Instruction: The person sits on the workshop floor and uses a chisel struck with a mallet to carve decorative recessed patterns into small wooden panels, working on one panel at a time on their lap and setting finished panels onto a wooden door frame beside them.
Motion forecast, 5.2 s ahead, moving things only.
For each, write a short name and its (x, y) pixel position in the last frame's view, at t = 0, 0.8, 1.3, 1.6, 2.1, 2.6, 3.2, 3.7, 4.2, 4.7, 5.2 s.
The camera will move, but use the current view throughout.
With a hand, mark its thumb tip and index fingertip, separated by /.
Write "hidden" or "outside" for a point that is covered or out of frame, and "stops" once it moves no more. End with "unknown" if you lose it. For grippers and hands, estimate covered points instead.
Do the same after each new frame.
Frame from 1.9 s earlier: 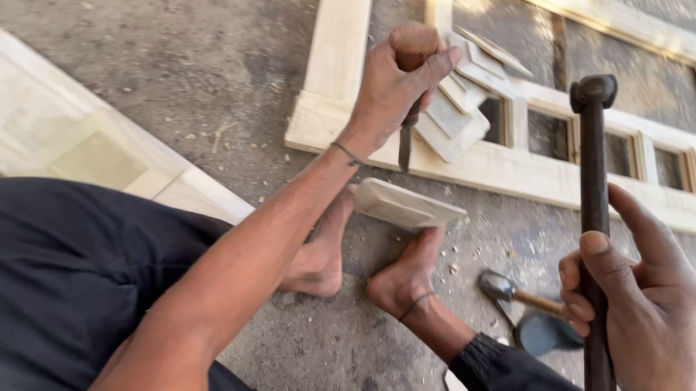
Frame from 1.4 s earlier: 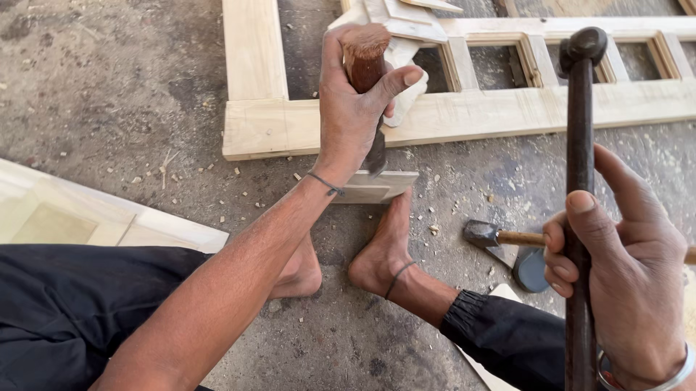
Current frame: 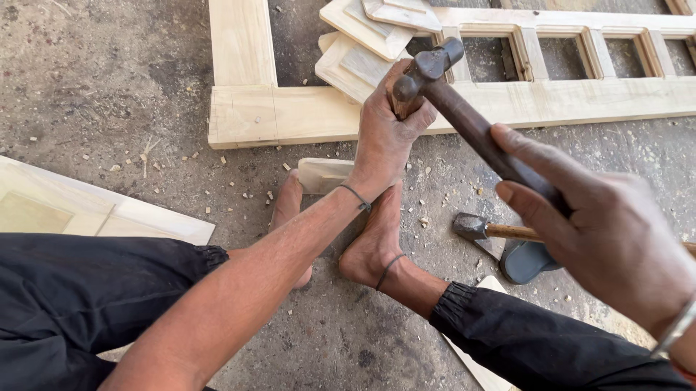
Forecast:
ball-peen hammer with dark handle: (484, 139) (524, 149) (581, 150) (566, 183) (629, 186) (590, 194) (577, 198) (576, 190) hidden hidden hidden
wooden-handled chisel: (402, 119) (440, 121) (457, 117) (469, 120) (484, 123) (465, 126) (313, 146) outside (168, 59) (48, 184) (55, 136)
small square raised wooden panel, greyish: (343, 177) (343, 177) (343, 177) (343, 177) (343, 177) (343, 177) (350, 179) (392, 42) (429, 67) stops
small square raised wooden panel, yellowish: (33, 215) (33, 215) (33, 215) (33, 215) (33, 215) (33, 215) (33, 215) (33, 215) (33, 215) (47, 243) (63, 217)
left hand: (443, 105)/(432, 83) (477, 109)/(466, 86) (492, 110)/(484, 82) (496, 117)/(490, 89) (513, 126)/(514, 90) (500, 126)/(491, 91) (346, 173)/(353, 157) (357, 5)/outside (209, 93)/(234, 88) (86, 217)/(114, 202) (101, 179)/(102, 170)
right hand: (501, 195)/(508, 129) (534, 199)/(549, 140) (574, 176)/(589, 114) (555, 204)/(572, 149) (623, 214)/(653, 161) (577, 215)/(606, 169) (574, 223)/(594, 183) (576, 221)/(591, 187) (421, 168)/(418, 162) (361, 160)/(368, 182) (377, 158)/(374, 183)

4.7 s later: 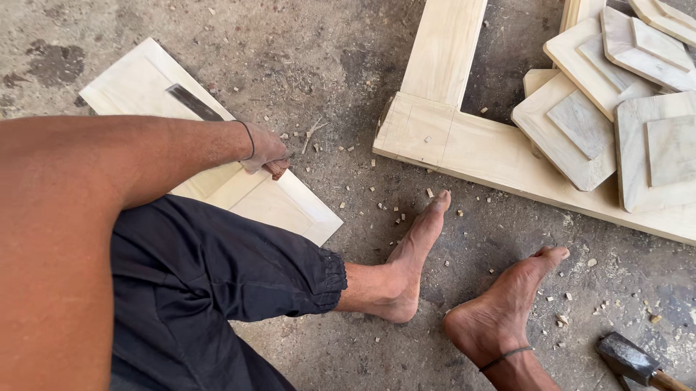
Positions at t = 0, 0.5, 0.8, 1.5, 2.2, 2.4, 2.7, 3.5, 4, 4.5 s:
wooden-handled chisel: (234, 133) (262, 101) (384, 96) (533, 204) (507, 208) (507, 206) (506, 206) (632, 219) (621, 216) (626, 226)
small square raised wooden panel, yellowish: (212, 177) (241, 168) (388, 158) (517, 247) (524, 250) (523, 252) (522, 252) (512, 242) stops
left hand: (247, 170)/(270, 164) (277, 149)/(282, 141) (399, 130)/(414, 113) (548, 242)/(565, 232) (521, 243)/(534, 233) (515, 243)/(530, 235) (514, 243)/(532, 232) outside/(669, 207) (692, 208)/(660, 209) outside/(678, 224)
right hand: (562, 251)/(536, 263) (580, 255)/(539, 265) (615, 276)/(582, 272) outside outside outside outside outside outside outside

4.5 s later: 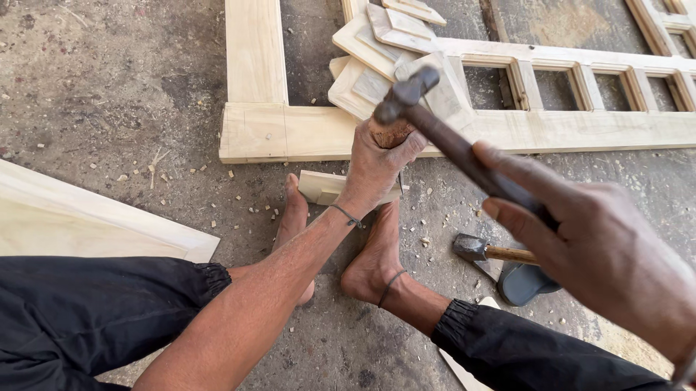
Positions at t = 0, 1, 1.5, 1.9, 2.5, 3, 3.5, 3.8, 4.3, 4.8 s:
ball-peen hammer with dark handle: (484, 174) (586, 159) (553, 208) (582, 216) (544, 229) (563, 236) (543, 221) (540, 220) (533, 227) (454, 212)
wooden-handled chisel: (394, 147) (430, 142) (459, 150) (471, 154) (470, 157) (424, 105) (405, 113) (405, 140) (394, 150) (386, 141)
left hand: (429, 135)/(419, 134) (471, 138)/(464, 129) (493, 153)/(489, 135) (503, 160)/(504, 138) (503, 168)/(498, 149) (488, 93)/(460, 71) (457, 111)/(479, 79) (448, 165)/(439, 142) (426, 172)/(430, 157) (419, 161)/(414, 153)
right hand: (495, 215)/(490, 151) (551, 204)/(583, 136) (550, 242)/(564, 190) (575, 238)/(591, 181) (540, 258)/(561, 207) (560, 262)/(578, 223) (541, 257)/(565, 225) (538, 258)/(562, 225) (532, 261)/(554, 228) (453, 238)/(467, 193)

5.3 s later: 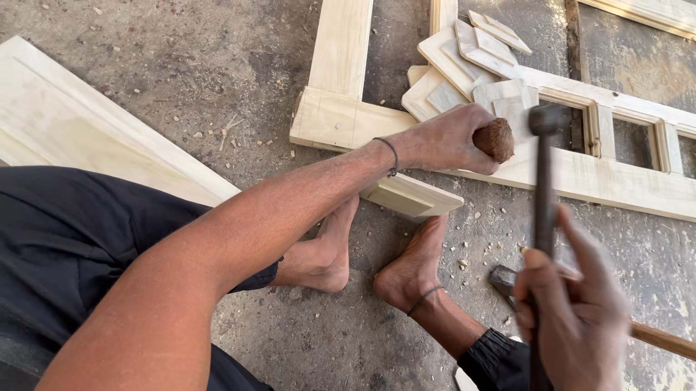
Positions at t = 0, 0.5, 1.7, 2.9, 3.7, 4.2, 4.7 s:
ball-peen hammer with dark handle: (543, 223) (514, 217) (520, 206) (518, 195) (645, 251) (583, 192) (581, 209)
wooden-handled chisel: (457, 149) (442, 139) (443, 132) (436, 126) (432, 119) (449, 136) (456, 144)
left hand: (492, 171)/(484, 161) (479, 161)/(473, 151) (484, 147)/(478, 135) (478, 142)/(471, 134) (477, 127)/(472, 118) (493, 149)/(486, 137) (497, 158)/(488, 147)
right hand: (542, 250)/(565, 203) (512, 257)/(539, 212) (514, 240)/(531, 200) (519, 233)/(531, 185) (650, 202)/(677, 159) (567, 226)/(601, 179) (565, 226)/(599, 183)

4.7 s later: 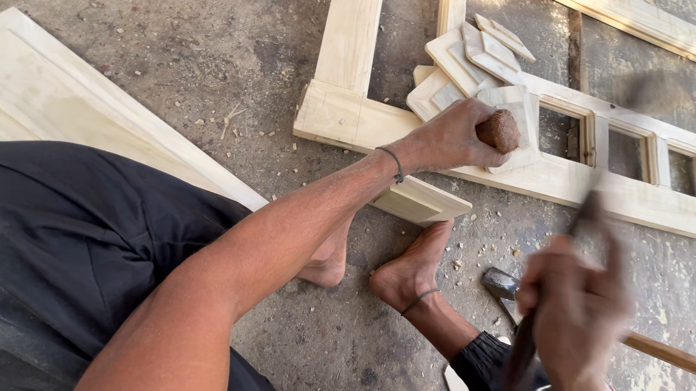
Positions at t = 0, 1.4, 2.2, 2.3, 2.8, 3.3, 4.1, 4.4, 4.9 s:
ball-peen hammer with dark handle: (585, 217) (564, 212) (617, 184) (654, 180) (529, 187) (587, 201) (565, 134) (556, 134) (617, 112)
wooden-handled chisel: (462, 147) (441, 125) (429, 119) (437, 120) (416, 130) (423, 114) (415, 109) (415, 111) (404, 110)
left hand: (501, 163)/(493, 152) (488, 129)/(476, 128) (485, 113)/(472, 112) (491, 120)/(479, 118) (466, 125)/(460, 117) (481, 101)/(467, 101) (466, 89)/(457, 92) (470, 96)/(458, 98) (452, 84)/(442, 92)
right hand: (569, 233)/(603, 193) (537, 228)/(555, 195) (606, 229)/(639, 182) (640, 230)/(670, 183) (525, 219)/(547, 171) (578, 236)/(614, 198) (552, 169)/(598, 109) (550, 175)/(560, 143) (582, 121)/(576, 101)

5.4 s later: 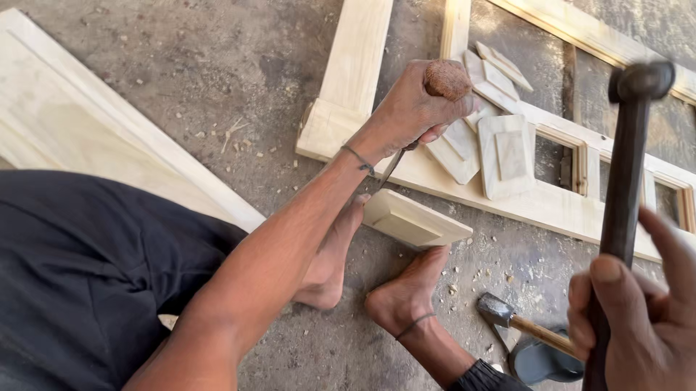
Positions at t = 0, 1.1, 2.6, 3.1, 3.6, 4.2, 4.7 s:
ball-peen hammer with dark handle: (620, 223) (608, 334) (413, 189) (435, 207) (557, 295) (581, 282) (633, 297)
wooden-handled chisel: (419, 125) (425, 152) (396, 81) (466, 148) (484, 175) (484, 183) (475, 181)
small square raised wooden panel, yellowish: (414, 222) (481, 198) (401, 214) (413, 222) (427, 228) stops
left hand: (476, 110)/(463, 110) (451, 177)/(445, 165) (477, 61)/(447, 71) (541, 161)/(527, 148) (537, 200)/(524, 183) (532, 217)/(518, 193) (523, 202)/(512, 185)
right hand: (605, 259)/(637, 216) (605, 362)/(592, 331) (411, 215)/(427, 200) (424, 222)/(434, 219) (574, 313)/(541, 304) (583, 324)/(570, 308) (609, 292)/(574, 305)

